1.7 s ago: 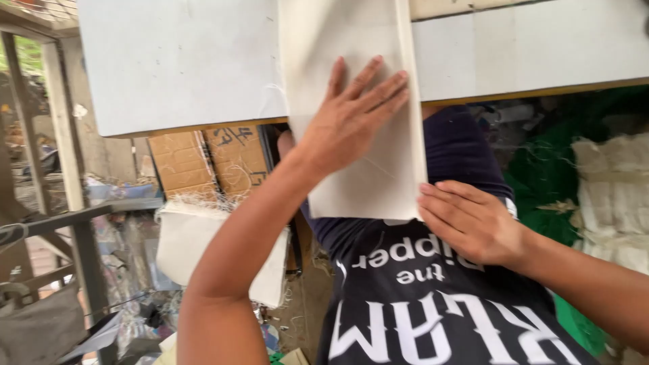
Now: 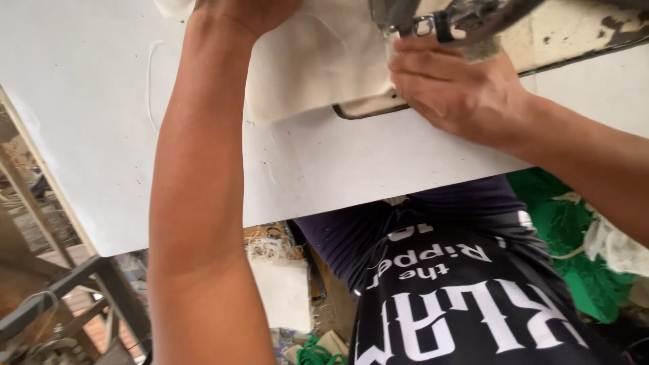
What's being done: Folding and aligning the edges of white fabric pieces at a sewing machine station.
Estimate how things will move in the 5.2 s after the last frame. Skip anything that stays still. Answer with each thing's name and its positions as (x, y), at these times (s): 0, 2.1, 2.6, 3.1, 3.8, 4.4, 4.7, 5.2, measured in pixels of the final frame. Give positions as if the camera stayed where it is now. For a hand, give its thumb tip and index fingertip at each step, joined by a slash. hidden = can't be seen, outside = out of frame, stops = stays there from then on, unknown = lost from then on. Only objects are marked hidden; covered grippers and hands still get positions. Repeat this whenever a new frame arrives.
white fabric piece: (314, 51) (275, 67) stops
white fabric piece: (279, 292) hidden hidden (35, 324) (190, 193) (242, 195) (248, 196) (247, 203)
right hand: (389, 76)/(394, 85) outside outside outside (341, 227)/(326, 220) (377, 215)/(370, 206) (384, 205)/(384, 199) (385, 189)/(378, 184)

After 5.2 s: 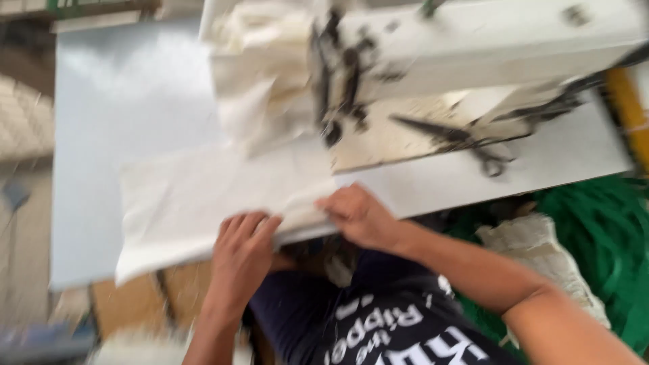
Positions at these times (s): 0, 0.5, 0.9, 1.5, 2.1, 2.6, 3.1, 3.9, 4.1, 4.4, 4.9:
white fabric piece: (225, 205) (235, 188) (237, 186) (237, 192) (275, 213) (289, 211) (293, 196) (292, 188) (295, 191) (297, 194) (235, 162)
left hand: (266, 228)/(277, 218) (294, 217)/(290, 214) (295, 220)/(292, 218) (295, 221)/(288, 224) (327, 225)/(329, 209) (339, 210)/(336, 183) (336, 168)/(330, 149) (332, 158)/(327, 139) (332, 157)/(326, 140) (325, 159)/(320, 145) unknown
right hand: (324, 210)/(319, 207) (333, 209)/(330, 205) (334, 207)/(337, 205) (332, 199)/(348, 198) (333, 199)/(339, 184) (338, 185)/(343, 169) (336, 148)/(333, 134) (335, 139)/(331, 123) (337, 140)/(332, 123) (337, 141)/(333, 126) (263, 196)/(249, 187)

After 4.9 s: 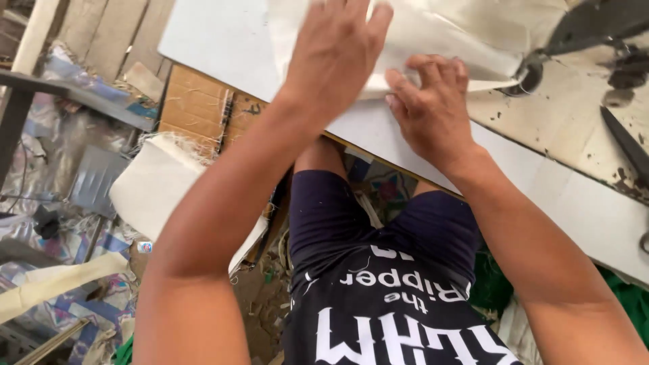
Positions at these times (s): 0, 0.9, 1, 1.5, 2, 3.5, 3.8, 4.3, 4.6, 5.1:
white fabric piece: (396, 43) (375, 52) (374, 51) (373, 58) (367, 60) (415, 166) (428, 162) (432, 163) (435, 169) (432, 168)
right hand: (392, 101)/(389, 81) (361, 132)/(358, 122) (360, 133)/(358, 126) (346, 142)/(349, 138) (339, 146)/(344, 145) (429, 283)/(421, 279) (437, 275)/(427, 273) (441, 280)/(433, 269) (444, 286)/(434, 283) (444, 288)/(434, 282)

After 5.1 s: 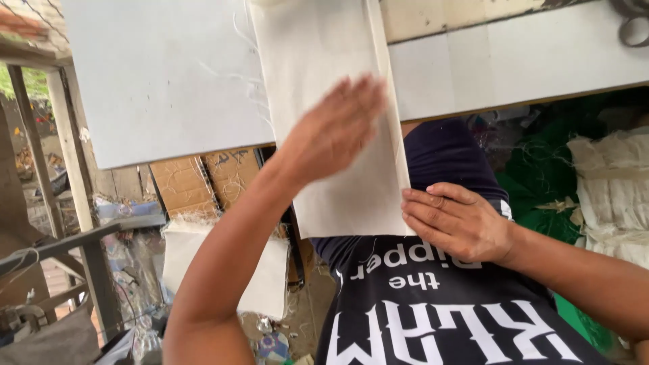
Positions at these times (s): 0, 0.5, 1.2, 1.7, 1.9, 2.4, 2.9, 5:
white fabric piece: (337, 117) (335, 121) (308, 51) (313, 37) (297, 21) outside outside outside
left hand: (377, 127)/(388, 90) (375, 120)/(387, 83) (359, 78)/(378, 49) (349, 37)/(364, 19) (347, 104)/(368, 88) (331, 53)/(360, 34) outside unknown
right hand: (417, 216)/(404, 216) (429, 221)/(408, 214) (395, 176)/(383, 167) (378, 108)/(374, 102) (372, 129)/(374, 99) (364, 91)/(373, 47) (377, 36)/outside (450, 12)/outside

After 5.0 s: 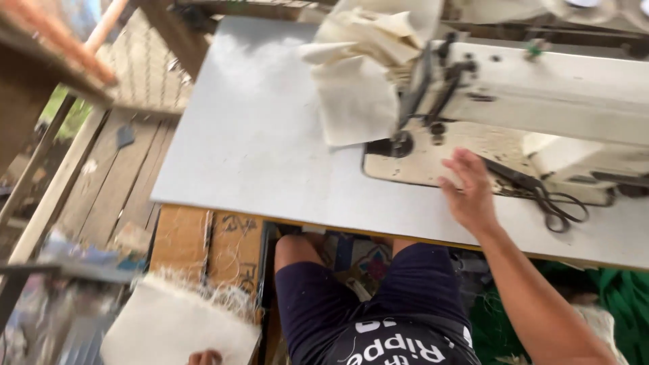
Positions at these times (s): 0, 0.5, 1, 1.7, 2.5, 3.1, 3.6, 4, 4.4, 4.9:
white fabric piece: hidden hidden (185, 299) (255, 182) (283, 178) (302, 155) (313, 154) (318, 148) (318, 148) (312, 150)
right hand: (440, 180)/(446, 162) (437, 181)/(440, 166) (432, 184)/(433, 169) (356, 242)/(346, 215) (387, 211)/(385, 211) (383, 204)/(381, 194) (387, 201)/(387, 196) (392, 198)/(390, 196) (393, 196)/(391, 188) (392, 197)/(388, 193)

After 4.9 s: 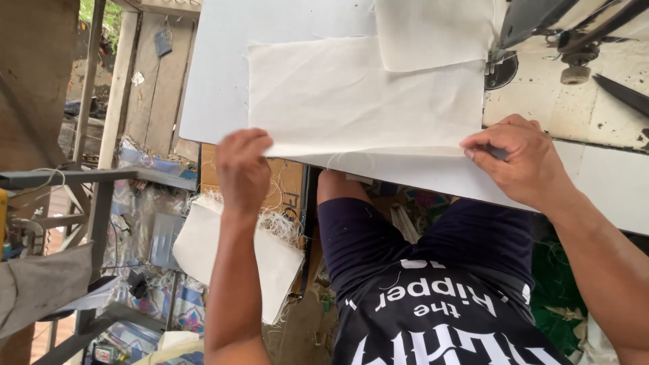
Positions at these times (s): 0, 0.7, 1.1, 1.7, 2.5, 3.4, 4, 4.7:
white fabric piece: (365, 99) (359, 102) (358, 102) (358, 103) (366, 167) (408, 146) (410, 140) (369, 95)
left hand: (252, 148)/(267, 140) (428, 156)/(427, 144) (427, 157)/(427, 154) (424, 151)/(419, 152) (438, 177)/(449, 160) (474, 106)/(481, 92) (477, 92)/(486, 81) unknown
right hand: (469, 152)/(465, 146) (465, 158)/(463, 147) (463, 157)/(465, 152) (469, 148)/(477, 154) (459, 153)/(476, 148) (487, 96)/(495, 77) (490, 86)/(501, 64) (387, 142)/(373, 127)

